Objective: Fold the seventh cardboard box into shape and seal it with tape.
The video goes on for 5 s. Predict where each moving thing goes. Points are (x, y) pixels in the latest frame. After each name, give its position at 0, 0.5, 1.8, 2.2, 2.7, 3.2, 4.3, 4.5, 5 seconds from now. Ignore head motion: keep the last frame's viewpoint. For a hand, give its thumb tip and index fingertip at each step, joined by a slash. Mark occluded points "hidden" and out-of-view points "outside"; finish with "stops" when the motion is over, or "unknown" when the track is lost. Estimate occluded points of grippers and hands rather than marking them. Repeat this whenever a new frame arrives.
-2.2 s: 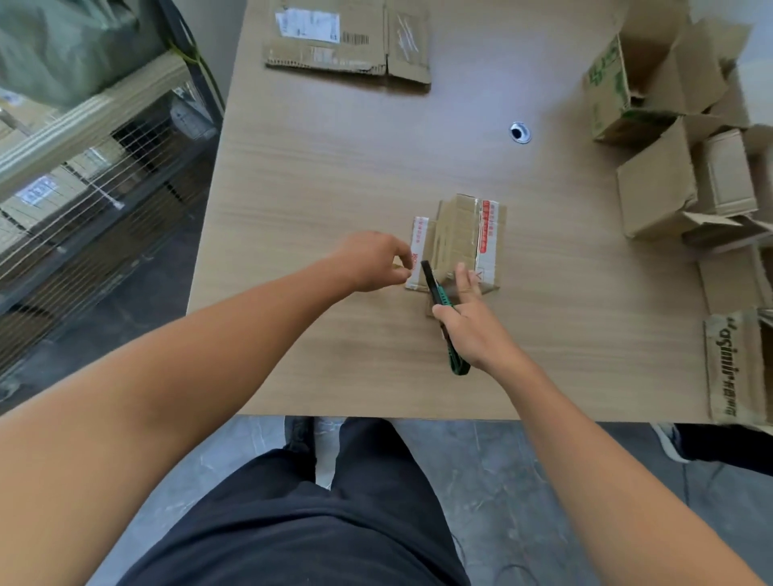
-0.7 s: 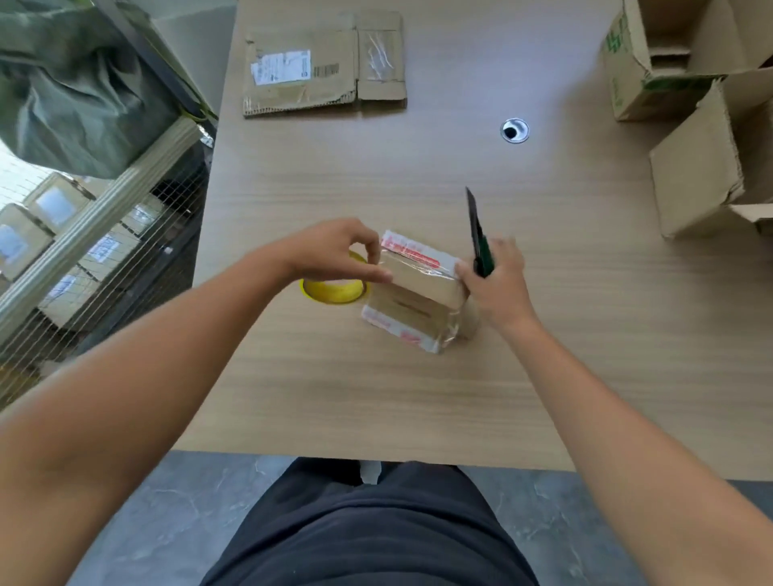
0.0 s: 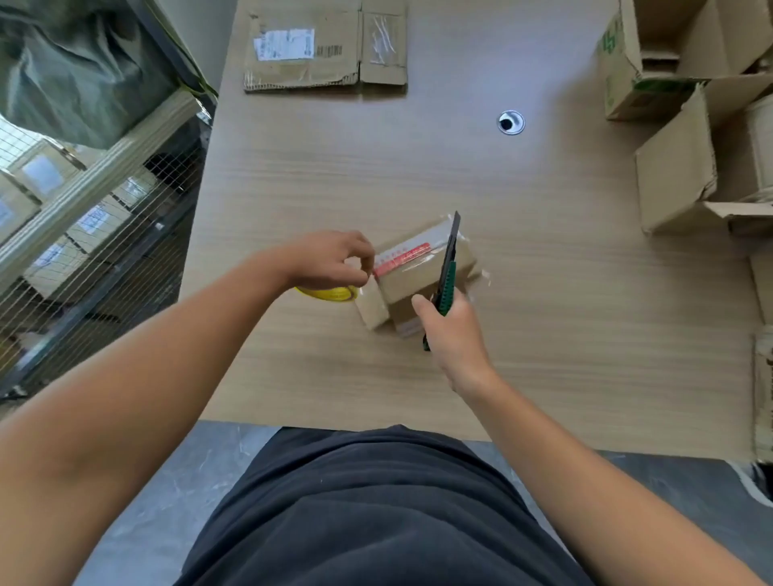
small cardboard box with red-and-white tape: (417, 273) (416, 249) (416, 249) (416, 249) (416, 249) (416, 241) stops
yellow tape roll: (327, 290) (367, 311) (334, 280) (354, 269) (356, 270) (351, 282) (340, 275) (330, 284) (317, 252)
green utility knife: (446, 280) (463, 255) (499, 270) (471, 267) (491, 250) (391, 292) (380, 320) (375, 318) (372, 313)
left hand: (365, 280)/(369, 282) (371, 286)/(396, 288) (362, 282)/(352, 275) (377, 271)/(368, 271) (372, 271)/(374, 269) (356, 279)/(364, 269) (347, 272)/(351, 267) (350, 290)/(343, 267) (349, 276)/(348, 275)
right hand: (416, 297)/(418, 297) (433, 289)/(442, 293) (462, 284)/(470, 296) (445, 280)/(446, 287) (461, 265)/(468, 270) (377, 288)/(386, 270) (363, 308)/(387, 298) (361, 308)/(372, 336) (359, 310)/(381, 323)

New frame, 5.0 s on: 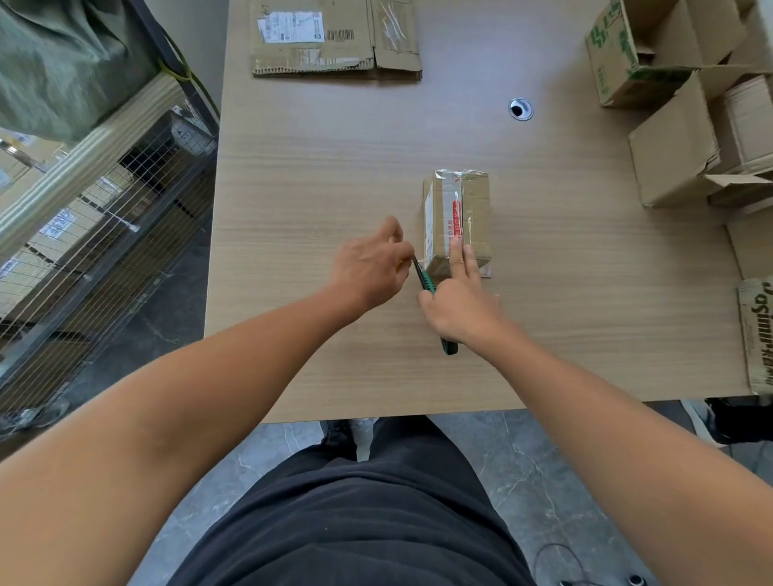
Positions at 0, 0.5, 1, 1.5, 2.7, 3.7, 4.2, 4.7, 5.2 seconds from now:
small cardboard box with red-and-white tape: (458, 219) (457, 218) (455, 216) (455, 216) (459, 207) (457, 207) (458, 203) (464, 200) (470, 191)
yellow tape roll: (377, 234) (365, 198) (326, 243) (294, 281) (290, 289) stops
green utility knife: (431, 294) (429, 305) (436, 269) (373, 290) stops
left hand: (411, 257)/(404, 257) (373, 194)/(365, 195) (322, 251)/(315, 256) (320, 310)/(322, 291) (466, 246)/(453, 207) (444, 174)/(437, 155) (441, 161)/(443, 160) (431, 213)/(423, 201) (442, 156)/(452, 179)
right hand: (423, 291)/(437, 303) (423, 308)/(448, 323) (428, 283)/(444, 290) (369, 318)/(388, 302) (473, 245)/(467, 197) (456, 187)/(460, 155) (462, 158)/(448, 164) (484, 214)/(478, 199) (487, 161)/(463, 176)

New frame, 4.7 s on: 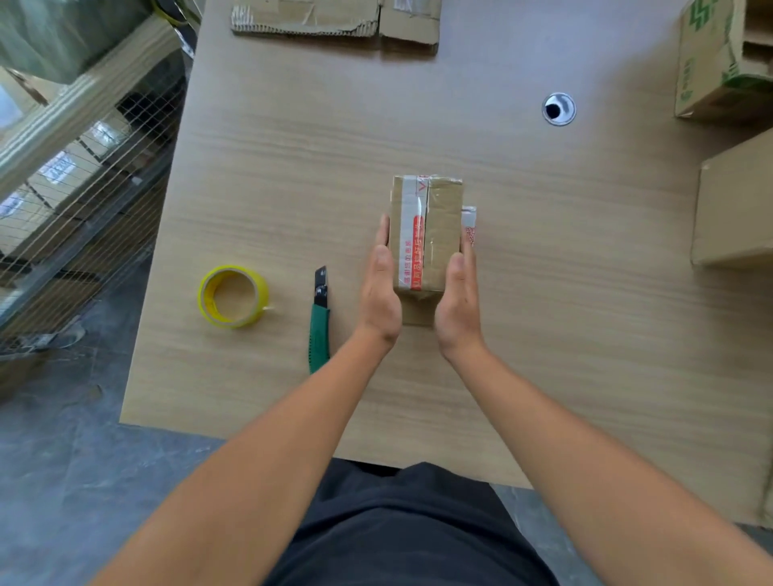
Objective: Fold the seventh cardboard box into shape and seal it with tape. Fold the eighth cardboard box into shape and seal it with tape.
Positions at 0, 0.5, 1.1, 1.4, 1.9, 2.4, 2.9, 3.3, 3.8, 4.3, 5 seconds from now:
small cardboard box with red-and-white tape: (426, 239) (428, 233) (437, 278) (436, 305) (434, 299) (654, 368) outside outside stops
larger cardboard box with shipping label and barcode: (336, 17) (336, 17) (336, 17) (336, 17) (336, 17) (336, 17) (336, 17) (336, 17) (336, 17) (363, 0) (436, 169)
left hand: (385, 248)/(388, 224) (398, 186)/(423, 207) (371, 253)/(403, 241) (423, 344)/(396, 273) (392, 320)/(393, 303) (625, 372)/(624, 358) outside (624, 324)/(607, 298) (372, 96)/(348, 69) outside (370, 162)/(338, 125)
right hand: (453, 258)/(457, 232) (468, 192)/(443, 201) (489, 279)/(493, 241) (464, 329)/(477, 286) (445, 338)/(491, 300) outside outside (700, 374)/(718, 329) (445, 114)/(468, 74) outside (488, 213)/(552, 121)

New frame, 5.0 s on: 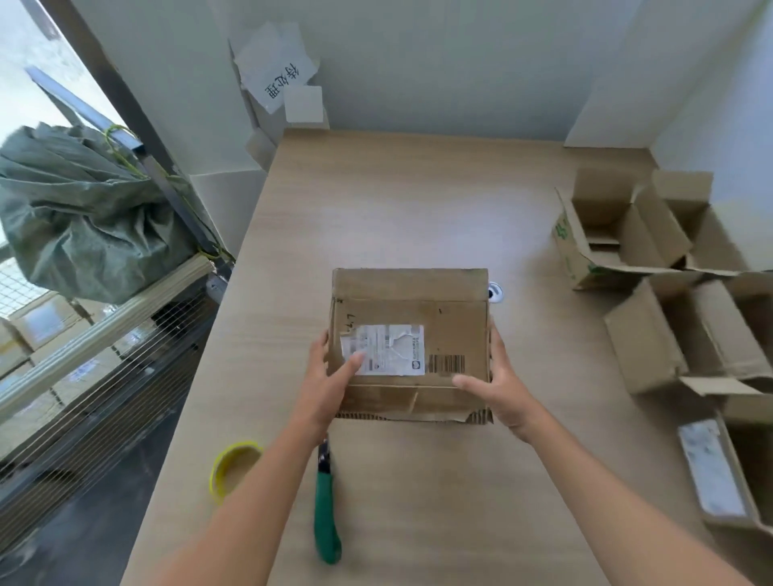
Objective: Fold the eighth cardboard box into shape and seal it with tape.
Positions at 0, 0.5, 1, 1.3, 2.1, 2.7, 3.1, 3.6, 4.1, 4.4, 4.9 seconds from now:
larger cardboard box with shipping label and barcode: (411, 344) (453, 462) (462, 500) (462, 502) (461, 523) (481, 508) (475, 539) (466, 522) (483, 508) stops
yellow tape roll: (236, 469) (236, 469) (236, 469) (236, 469) (236, 469) (236, 469) (236, 469) (236, 469) (236, 469) (244, 464) (458, 494)
left hand: (363, 351)/(338, 327) (383, 478)/(388, 444) (376, 501)/(396, 495) (406, 517)/(382, 461) (404, 543)/(410, 524) (414, 523)/(428, 507) (424, 549)/(428, 534) (410, 512)/(399, 481) (314, 499)/(304, 471) (250, 518)/(247, 500) (485, 562)/(471, 548)
right hand: (453, 377)/(480, 313) (548, 503)/(569, 443) (548, 535)/(576, 500) (555, 508)/(564, 473) (564, 542)/(549, 494) (613, 556)/(578, 492) (581, 561)/(556, 522) (562, 549)/(574, 490) (474, 555)/(479, 491) (471, 554)/(478, 491) (496, 552)/(500, 510)

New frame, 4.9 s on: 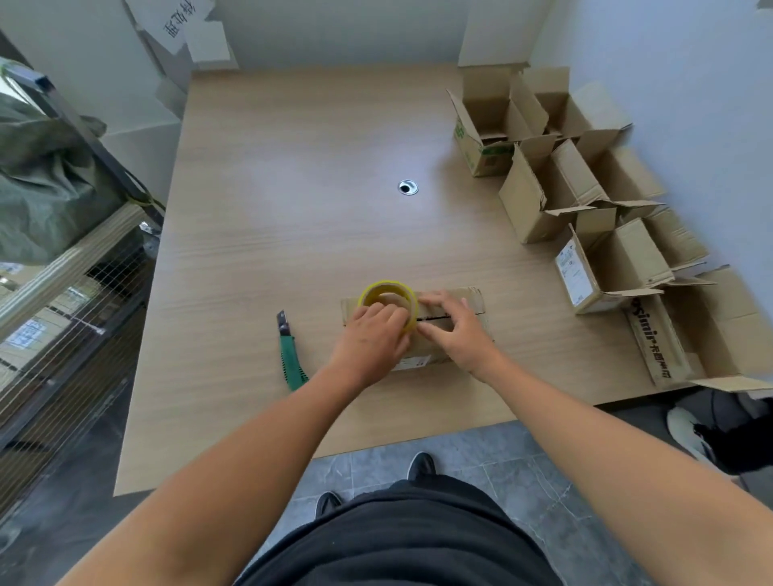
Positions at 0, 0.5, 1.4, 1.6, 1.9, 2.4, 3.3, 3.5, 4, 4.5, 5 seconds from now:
larger cardboard box with shipping label and barcode: (417, 326) (417, 326) (417, 326) (417, 326) (417, 326) (417, 326) (413, 322) (410, 321) (412, 318) (426, 278) (423, 276)
yellow tape roll: (388, 304) (392, 302) (397, 293) (397, 293) (396, 292) (398, 290) (322, 313) (325, 311) (324, 315) (328, 287) (329, 288)
green utility knife: (290, 353) (290, 353) (290, 353) (290, 353) (290, 353) (290, 353) (290, 353) (290, 353) (290, 353) (290, 353) (358, 370)
left hand: (408, 332)/(398, 328) (408, 324)/(396, 328) (420, 312)/(400, 315) (420, 312)/(401, 311) (421, 311)/(401, 313) (422, 310)/(402, 317) (347, 305)/(315, 314) (347, 302)/(316, 310) (356, 310)/(346, 278) (370, 278)/(368, 254) (373, 275)/(372, 250)
right hand: (417, 328)/(417, 303) (429, 310)/(427, 316) (486, 312)/(501, 312) (485, 311)/(497, 314) (486, 306)/(466, 312) (449, 304)/(452, 269) (432, 305)/(440, 275) (433, 302)/(443, 268) (400, 302)/(432, 264) (307, 369)/(322, 344) (353, 382)/(359, 390)

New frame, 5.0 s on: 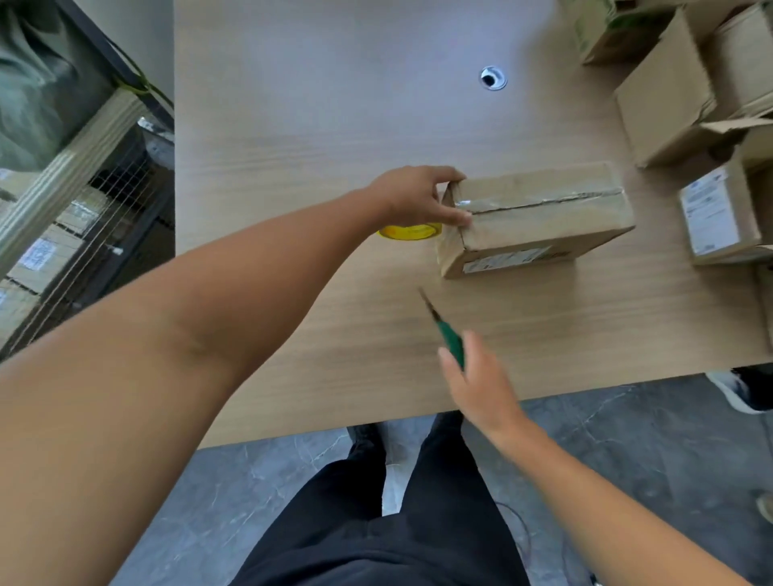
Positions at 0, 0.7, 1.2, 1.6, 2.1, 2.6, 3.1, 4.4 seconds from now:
larger cardboard box with shipping label and barcode: (534, 217) (530, 206) (519, 199) (530, 197) (472, 172) (492, 171) (492, 171) (492, 163)
yellow tape roll: (409, 230) (414, 235) (406, 199) (432, 204) (434, 267) (462, 273) (413, 239) (437, 232)
green utility knife: (447, 335) (467, 242) (447, 270) (492, 242) (495, 232) (517, 230) (610, 229) (544, 221)
left hand: (474, 216)/(465, 177) (426, 222)/(407, 235) (428, 195)/(418, 201) (459, 231)/(441, 199) (460, 278)/(439, 269) (466, 260)/(481, 262) (447, 231)/(434, 229) (473, 240)/(433, 232)
right hand: (440, 348)/(446, 357) (461, 241)/(473, 239) (451, 275)/(469, 286) (462, 251)/(494, 243) (481, 257)/(500, 244) (484, 263)/(499, 272) (560, 243)/(577, 245) (525, 230)/(514, 241)

